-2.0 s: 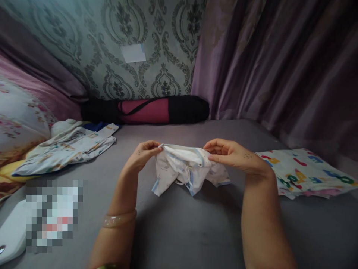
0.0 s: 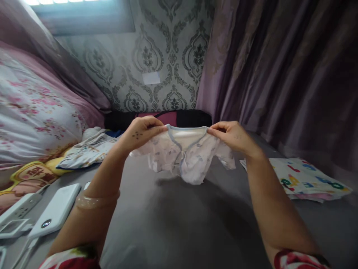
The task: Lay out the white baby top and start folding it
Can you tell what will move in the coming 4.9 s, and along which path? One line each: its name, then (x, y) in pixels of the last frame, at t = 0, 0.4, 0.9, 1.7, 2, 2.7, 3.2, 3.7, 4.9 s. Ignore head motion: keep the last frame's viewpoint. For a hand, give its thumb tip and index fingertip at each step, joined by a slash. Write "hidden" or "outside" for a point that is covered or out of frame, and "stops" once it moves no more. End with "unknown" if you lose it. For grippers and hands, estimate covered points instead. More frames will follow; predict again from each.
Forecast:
white baby top with blue trim: (185, 153) (180, 152) (183, 160) (180, 144) (186, 153) (187, 161) (184, 201) (183, 209) (180, 168)
left hand: (167, 129)/(164, 131) (154, 119)/(154, 122) (158, 124)/(158, 129) (161, 116)/(162, 126) (166, 124)/(159, 131) (154, 130)/(150, 133) (122, 165)/(124, 162) (167, 161)/(161, 166) (169, 144)/(165, 145)
right hand: (208, 130)/(207, 134) (207, 123)/(206, 126) (207, 131)/(205, 133) (211, 117)/(207, 124) (207, 118)/(207, 124) (215, 125)/(213, 126) (243, 157)/(233, 153) (198, 163)/(201, 167) (190, 145)/(192, 146)

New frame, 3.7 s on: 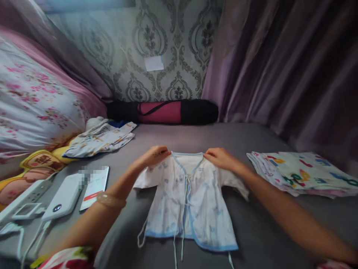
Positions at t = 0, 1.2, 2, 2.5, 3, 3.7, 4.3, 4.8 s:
white baby top with blue trim: (188, 200) (184, 160) (187, 157) (185, 158) stops
left hand: (171, 153)/(166, 158) (172, 135)/(169, 136) (192, 145)/(198, 143) (196, 143)/(199, 142) (199, 148)/(199, 141) (199, 148)/(199, 141) (151, 142)/(150, 143) (153, 148)/(151, 150)
right hand: (204, 155)/(206, 160) (195, 137)/(196, 138) (204, 139)/(205, 140) (223, 141)/(228, 142) (215, 139)/(214, 137) (214, 146)/(217, 143) (218, 144)/(219, 141) (173, 136)/(174, 138)

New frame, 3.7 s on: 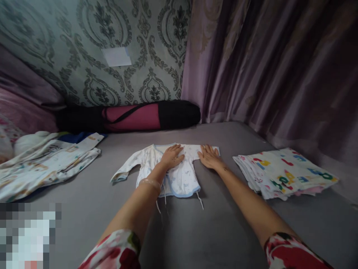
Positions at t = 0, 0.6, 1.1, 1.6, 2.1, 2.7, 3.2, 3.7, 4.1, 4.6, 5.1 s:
left hand: (183, 156)/(183, 148) (123, 159)/(122, 159) (126, 165)/(124, 168) (127, 161)/(126, 161) (124, 161)/(124, 160) (115, 159)/(112, 162) (106, 157)/(108, 158) (135, 155)/(139, 153) (130, 161)/(128, 154) (106, 161)/(104, 160) (138, 199)/(134, 189)
right hand: (199, 152)/(202, 147) (203, 149)/(204, 144) (152, 146)/(154, 147) (154, 145)/(158, 144) (157, 144)/(158, 143) (148, 149)/(151, 149) (144, 155)/(152, 147) (145, 155)/(151, 147) (145, 155)/(150, 146) (149, 147)/(152, 141) (198, 193)/(195, 178)

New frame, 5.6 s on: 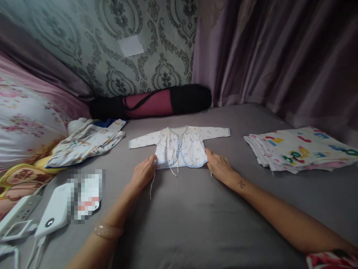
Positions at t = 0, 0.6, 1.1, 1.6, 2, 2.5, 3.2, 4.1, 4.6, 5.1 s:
left hand: (156, 166)/(157, 161) (174, 157)/(176, 158) (176, 158)/(175, 156) (179, 152)/(180, 153) (184, 156)/(185, 159) (172, 154)/(173, 150) (179, 159)/(177, 153) (180, 155)/(179, 159) stops
right hand: (212, 160)/(207, 156) (188, 161)/(187, 160) (186, 158)/(184, 156) (184, 145)/(185, 145) (179, 147)/(180, 147) (177, 152)/(174, 152) (202, 158)/(196, 148) (179, 140)/(179, 139) (182, 132)/(180, 133) (185, 137)/(181, 140)

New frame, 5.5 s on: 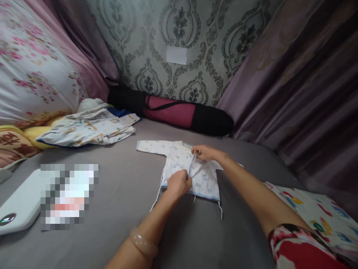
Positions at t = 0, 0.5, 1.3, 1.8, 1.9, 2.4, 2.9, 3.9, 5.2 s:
left hand: (189, 178)/(187, 180) (187, 177)/(185, 176) (184, 179)/(182, 180) (185, 179)/(183, 180) (185, 179)/(183, 180) (183, 182)/(182, 182) (192, 177)/(194, 168) (187, 176)/(188, 169) (162, 185)/(162, 186)
right hand: (197, 157)/(192, 155) (199, 158)/(193, 157) (192, 156)/(192, 155) (197, 155)/(191, 155) (197, 155)/(192, 155) (192, 155)/(193, 153) (195, 161)/(195, 154) (225, 208)/(217, 205) (218, 195)/(213, 190)

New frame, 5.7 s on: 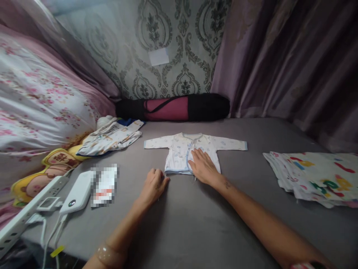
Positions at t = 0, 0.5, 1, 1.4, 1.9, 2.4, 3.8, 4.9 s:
left hand: (168, 179)/(164, 179) (145, 157)/(146, 156) (179, 154)/(181, 151) (182, 164)/(178, 154) (184, 154)/(181, 155) (194, 161)/(193, 158) (198, 165)/(195, 155) (177, 156)/(176, 150)
right hand: (191, 162)/(192, 153) (181, 163)/(187, 152) (185, 161)/(186, 153) (187, 159)/(193, 150) (200, 153)/(204, 145) (203, 154)/(197, 154) (185, 141)/(187, 135) (197, 148)/(201, 142)

